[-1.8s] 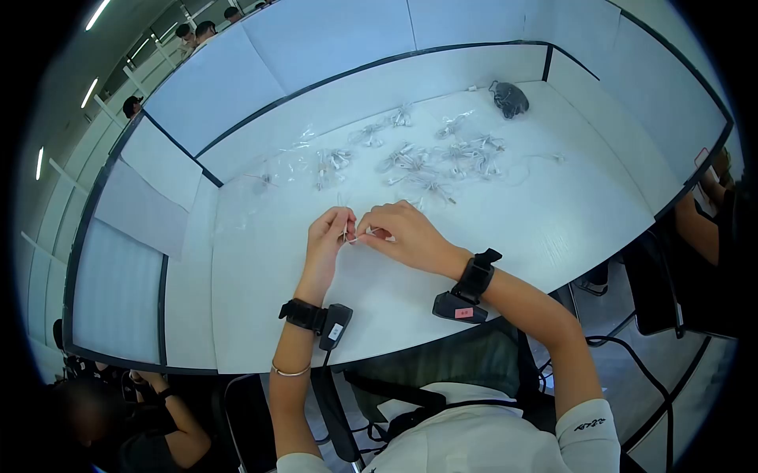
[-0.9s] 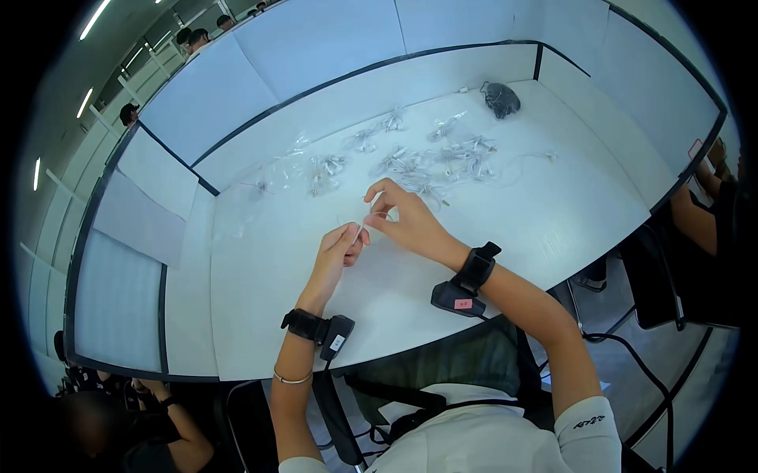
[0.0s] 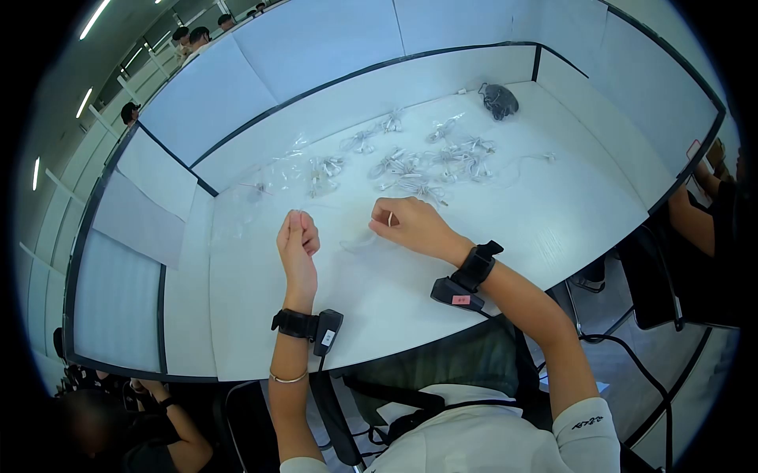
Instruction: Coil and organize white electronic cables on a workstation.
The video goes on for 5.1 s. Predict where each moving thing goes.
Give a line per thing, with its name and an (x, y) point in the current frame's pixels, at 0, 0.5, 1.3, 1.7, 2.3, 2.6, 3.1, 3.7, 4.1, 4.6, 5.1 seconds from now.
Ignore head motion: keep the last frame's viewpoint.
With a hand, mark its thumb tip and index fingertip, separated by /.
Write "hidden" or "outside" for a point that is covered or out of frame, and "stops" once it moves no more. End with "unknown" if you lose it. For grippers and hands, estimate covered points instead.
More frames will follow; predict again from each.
white earphone cable: (324, 215) (268, 224) (340, 231) (325, 216) (358, 225) (359, 221) (362, 225) (309, 238) (281, 242) (325, 253) (320, 252)
left hand: (295, 211)/(303, 230) (251, 225)/(264, 233) (323, 212)/(328, 237) (316, 210)/(322, 235) (346, 218)/(362, 232) (350, 218)/(365, 237) (359, 225)/(371, 243) (292, 220)/(303, 222) (265, 233)/(264, 232) (301, 216)/(309, 226) (299, 216)/(311, 227)
right hand: (375, 227)/(381, 225) (431, 152)/(429, 164) (370, 234)/(373, 230) (380, 209)/(378, 215) (366, 232)/(368, 228) (368, 228)/(370, 216) (371, 223)/(366, 197) (376, 275)/(385, 279) (410, 205)/(429, 208) (398, 230)/(375, 207) (386, 305)/(352, 266)

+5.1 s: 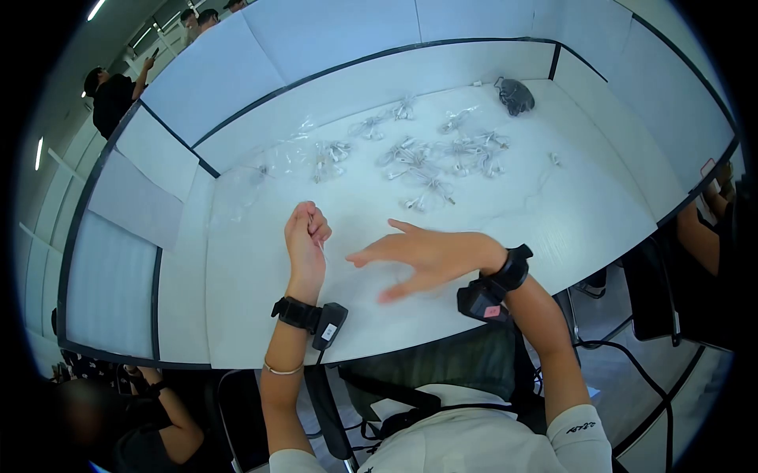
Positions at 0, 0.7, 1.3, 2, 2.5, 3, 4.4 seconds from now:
white earphone cable: (322, 241) (330, 233) (359, 225) (367, 220) (370, 219) (372, 219) (378, 223)
left hand: (302, 203)/(313, 214) (314, 204)/(326, 218) (354, 213)/(363, 232) (363, 217)/(368, 237) (365, 222)/(357, 243) (365, 217)/(355, 246) (371, 221)/(386, 245)
right hand: (389, 302)/(356, 258) (368, 246)/(363, 243) (381, 215)/(380, 214) (384, 205)/(385, 204) (388, 208)/(384, 198) (395, 212)/(377, 216) (378, 222)/(382, 225)

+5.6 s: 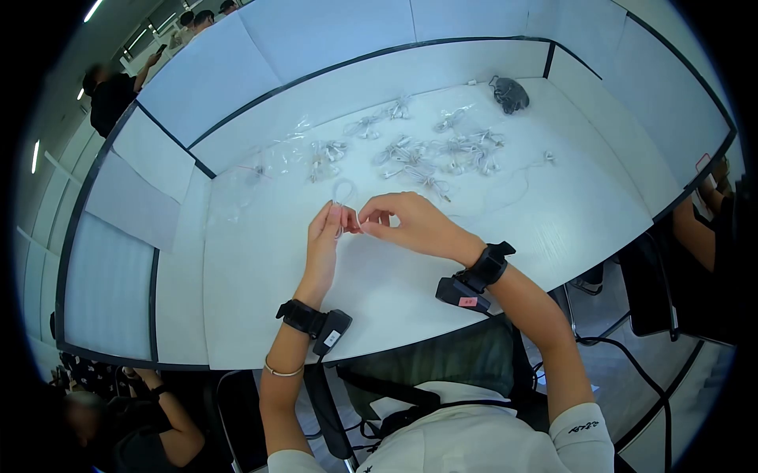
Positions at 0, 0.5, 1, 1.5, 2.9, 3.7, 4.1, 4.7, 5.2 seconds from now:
white earphone cable: (343, 213) (353, 217) (342, 223) (333, 230) (370, 222) (342, 204) (351, 212) (363, 218) (363, 218)
left hand: (335, 201)/(346, 223) (350, 209)/(365, 221) (334, 204)/(344, 222) (323, 202)/(331, 221) (369, 222)/(362, 245) (336, 202)/(344, 227) (341, 203)/(353, 227) (357, 210)/(372, 228) (355, 210)/(371, 230)
right hand: (370, 230)/(368, 227) (365, 234)/(369, 221) (359, 231)/(361, 212) (363, 240)/(365, 236) (380, 201)/(384, 188) (378, 207)/(385, 203) (366, 210)/(366, 216) (371, 198)/(367, 205) (371, 203)/(362, 201)

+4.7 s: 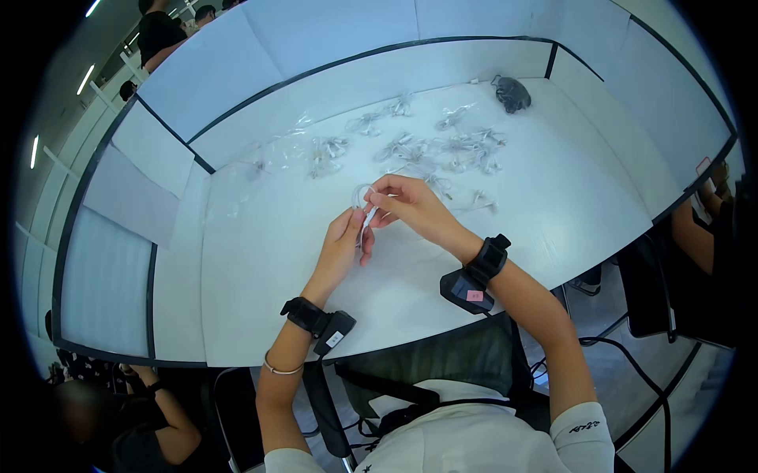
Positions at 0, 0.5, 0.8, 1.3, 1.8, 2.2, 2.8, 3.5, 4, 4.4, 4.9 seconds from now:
white earphone cable: (365, 215) (365, 215) (364, 216) (364, 212) (364, 211) (365, 215) (371, 209) (336, 203) (337, 201) (382, 227) (385, 233)
left hand: (358, 207)/(373, 225) (357, 206)/(372, 227) (358, 207)/(369, 226) (356, 207)/(360, 232) (355, 206)/(355, 234) (355, 210)/(348, 241) (363, 210)/(361, 238) (327, 195)/(336, 218) (328, 195)/(334, 219) (373, 220)/(363, 247) (380, 228)/(367, 255)
right hand: (373, 195)/(369, 202) (373, 200)/(364, 197) (373, 199)/(366, 193) (377, 197)/(373, 180) (371, 198)/(369, 184) (370, 196)/(355, 206) (374, 191)/(367, 203) (358, 226)/(355, 214) (364, 209)/(366, 206) (368, 203)/(380, 216) (368, 208)/(385, 214)

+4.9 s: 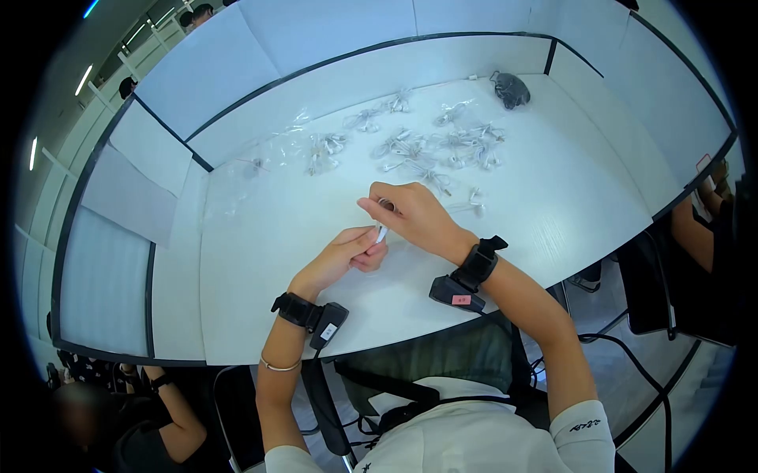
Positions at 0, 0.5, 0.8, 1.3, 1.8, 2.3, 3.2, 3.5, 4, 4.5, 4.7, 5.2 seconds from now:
white earphone cable: (383, 229) (385, 233) (384, 230) (337, 200) (347, 194) (349, 195) (353, 234) (357, 232) (355, 228) (356, 224) stops
left hand: (377, 224)/(364, 251) (382, 222)/(382, 253) (379, 224)/(372, 252) (327, 188)/(339, 205) (339, 193)/(354, 208) (347, 196)/(362, 211) (348, 224)/(359, 234) (355, 215)/(357, 246) (352, 212)/(355, 242) (349, 207)/(352, 242) stops
right hand: (365, 204)/(383, 210) (367, 206)/(385, 211) (369, 200)/(385, 206) (353, 220)/(353, 208) (349, 223)/(348, 224) (359, 218)/(356, 228) (373, 241)/(381, 230) (370, 240)/(382, 230) (369, 235)/(383, 226) (376, 227)/(383, 217) (378, 224)/(385, 216) (378, 221)/(386, 215)

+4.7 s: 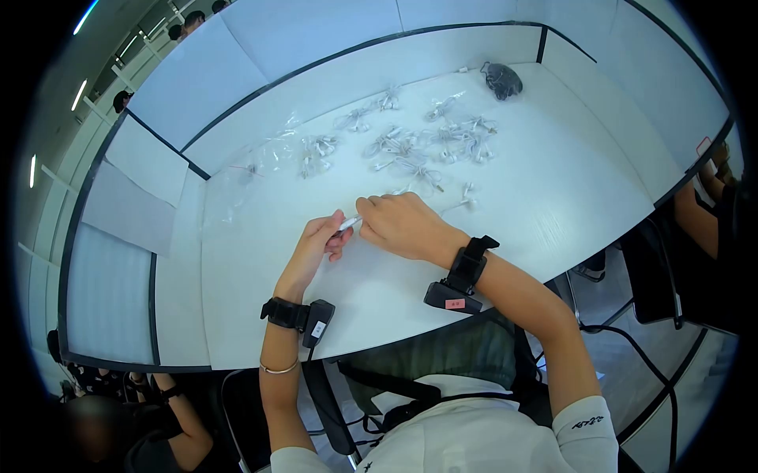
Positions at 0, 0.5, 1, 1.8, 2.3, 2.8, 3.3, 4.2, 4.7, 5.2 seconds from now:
white earphone cable: (348, 223) (351, 222) (353, 218) (356, 215) (356, 216) (355, 212) (354, 213) (329, 198) (327, 197) (363, 231)
right hand: (369, 224)/(376, 216) (369, 221)/(377, 215) (370, 218)/(378, 212) (372, 214)/(382, 210) (369, 214)/(379, 208) (370, 211)/(378, 207) (374, 212)/(373, 207) (370, 189)/(374, 197) (350, 223)/(355, 228) (370, 189)/(382, 203)

